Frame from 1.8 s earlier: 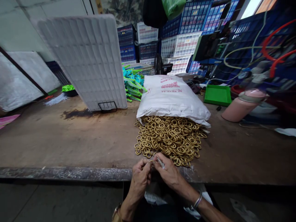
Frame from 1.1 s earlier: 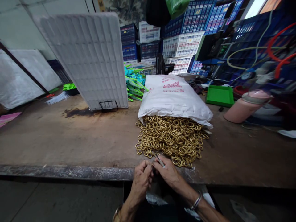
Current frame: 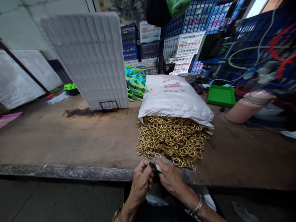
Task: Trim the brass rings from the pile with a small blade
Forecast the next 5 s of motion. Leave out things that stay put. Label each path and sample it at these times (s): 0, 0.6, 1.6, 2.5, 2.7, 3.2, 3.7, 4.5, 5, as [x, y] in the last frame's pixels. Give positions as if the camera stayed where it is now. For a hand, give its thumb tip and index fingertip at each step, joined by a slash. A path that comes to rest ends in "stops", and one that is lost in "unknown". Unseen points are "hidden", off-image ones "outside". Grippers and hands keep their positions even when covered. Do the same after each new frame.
small blade with white handle: [156, 166] [158, 165] [161, 160] [160, 162] [164, 161] [157, 156] [158, 166] [158, 161] [159, 160]
handful of brass rings: [151, 166] [151, 165] [153, 168] [147, 178] [145, 178] [139, 179] [150, 166] [150, 166] [152, 168]
left hand: [151, 163]/[150, 169] [149, 165]/[148, 171] [152, 169]/[152, 174] [148, 166]/[147, 170] [147, 167]/[147, 166] [141, 164]/[143, 168] [151, 165]/[151, 166] [152, 165]/[152, 173] [151, 165]/[152, 173]
right hand: [162, 174]/[156, 171] [163, 172]/[157, 169] [153, 160]/[156, 169] [154, 163]/[155, 169] [161, 160]/[159, 163] [160, 159]/[160, 155] [157, 169]/[154, 167] [151, 162]/[154, 169] [153, 162]/[155, 170]

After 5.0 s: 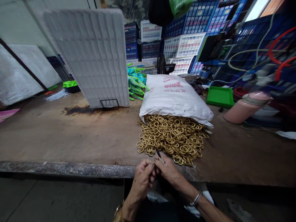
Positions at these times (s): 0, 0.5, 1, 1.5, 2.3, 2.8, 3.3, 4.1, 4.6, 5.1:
small blade with white handle: [160, 157] [158, 164] [155, 164] [158, 160] [151, 152] [156, 155] [156, 164] [157, 162] [157, 155] [155, 157]
handful of brass rings: [153, 165] [150, 164] [147, 163] [148, 170] [139, 174] [140, 175] [148, 166] [148, 163] [149, 163] [148, 166]
left hand: [152, 162]/[153, 170] [151, 160]/[150, 166] [151, 161]/[150, 167] [152, 166]/[150, 174] [139, 160]/[141, 163] [141, 160]/[143, 165] [148, 162]/[150, 167] [148, 161]/[148, 166] [148, 162]/[151, 168] [146, 163]/[148, 170]
right hand: [154, 159]/[156, 167] [161, 168]/[156, 168] [164, 170]/[156, 165] [165, 166]/[160, 163] [155, 156]/[151, 149] [156, 156]/[153, 156] [151, 162]/[151, 166] [151, 160]/[152, 165] [150, 158]/[153, 167] [150, 160]/[151, 167]

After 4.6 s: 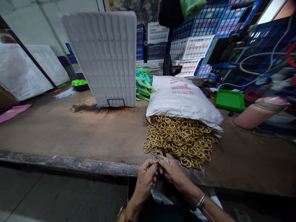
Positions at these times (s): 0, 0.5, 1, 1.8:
small blade with white handle: [165, 156] [163, 157] [164, 167] [159, 167]
handful of brass rings: [156, 163] [156, 166] [155, 165] [155, 170]
right hand: [157, 158]/[160, 167] [158, 161]/[158, 168] [161, 167]/[159, 171] [168, 174]/[160, 168]

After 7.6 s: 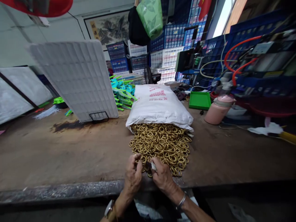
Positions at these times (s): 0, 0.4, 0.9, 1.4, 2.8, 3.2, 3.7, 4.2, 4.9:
small blade with white handle: [152, 165] [154, 161] [160, 157] [153, 158] [153, 153] [152, 151] [148, 159] [155, 150] [148, 154]
small bunch of brass rings: hidden [149, 161] [147, 159] [147, 156] [144, 155] [144, 154] [141, 157] [144, 161] [139, 159]
left hand: [139, 160]/[139, 154] [147, 162]/[150, 159] [145, 154]/[146, 157] [147, 154]/[147, 157] [144, 156]/[146, 159] [145, 154]/[146, 156] [144, 155]/[143, 157] [144, 158]/[143, 161] [136, 156]/[141, 161]
right hand: [155, 168]/[150, 167] [154, 162]/[150, 161] [153, 155]/[151, 159] [148, 155]/[147, 159] [145, 152]/[149, 158] [146, 150]/[148, 158] [155, 163]/[150, 161] [160, 153]/[157, 153] [140, 155]/[140, 159]

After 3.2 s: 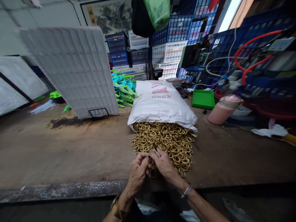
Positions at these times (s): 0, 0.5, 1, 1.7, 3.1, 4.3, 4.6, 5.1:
small blade with white handle: [157, 152] [152, 159] [158, 150] [153, 155] [152, 159] [147, 166] [152, 157] [153, 180]
small bunch of brass rings: [148, 155] [145, 158] [148, 163] [143, 160] [144, 168] [140, 167] [140, 176] [125, 176]
left hand: [149, 156]/[150, 157] [149, 156]/[147, 158] [150, 160]/[148, 163] [141, 157]/[145, 162] [142, 165]/[143, 167] [142, 166]/[142, 169] [139, 172]/[139, 173] [124, 168]/[126, 170]
right hand: [150, 151]/[152, 159] [159, 164]/[153, 161] [164, 154]/[161, 153] [145, 156]/[144, 161] [143, 159]/[147, 164] [156, 172]/[148, 168] [160, 164]/[155, 161] [162, 183]/[155, 177]

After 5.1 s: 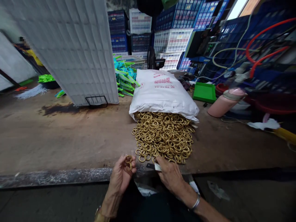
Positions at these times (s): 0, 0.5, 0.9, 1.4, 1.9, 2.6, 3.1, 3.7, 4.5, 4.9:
small blade with white handle: [154, 166] [165, 158] [163, 154] [163, 155] [154, 164] [144, 153] [144, 151] [158, 143] [157, 148] [149, 153]
small bunch of brass rings: [129, 163] [142, 172] [151, 163] [154, 163] [150, 165] [136, 174] [138, 168] [147, 148] [148, 155] [147, 157]
left hand: [127, 155]/[129, 157] [144, 160]/[145, 158] [153, 162]/[154, 164] [153, 161]/[152, 166] [152, 163]/[151, 168] [138, 160]/[140, 160] [140, 154]/[140, 158] [147, 143]/[148, 146] [146, 148]/[147, 154] [147, 149]/[146, 154]
right hand: [163, 169]/[156, 164] [157, 156]/[158, 162] [156, 157]/[158, 165] [156, 155]/[157, 161] [162, 168]/[155, 162] [153, 154]/[150, 149] [154, 151]/[149, 150] [151, 142]/[152, 149] [155, 149]/[154, 152] [158, 156]/[152, 154]

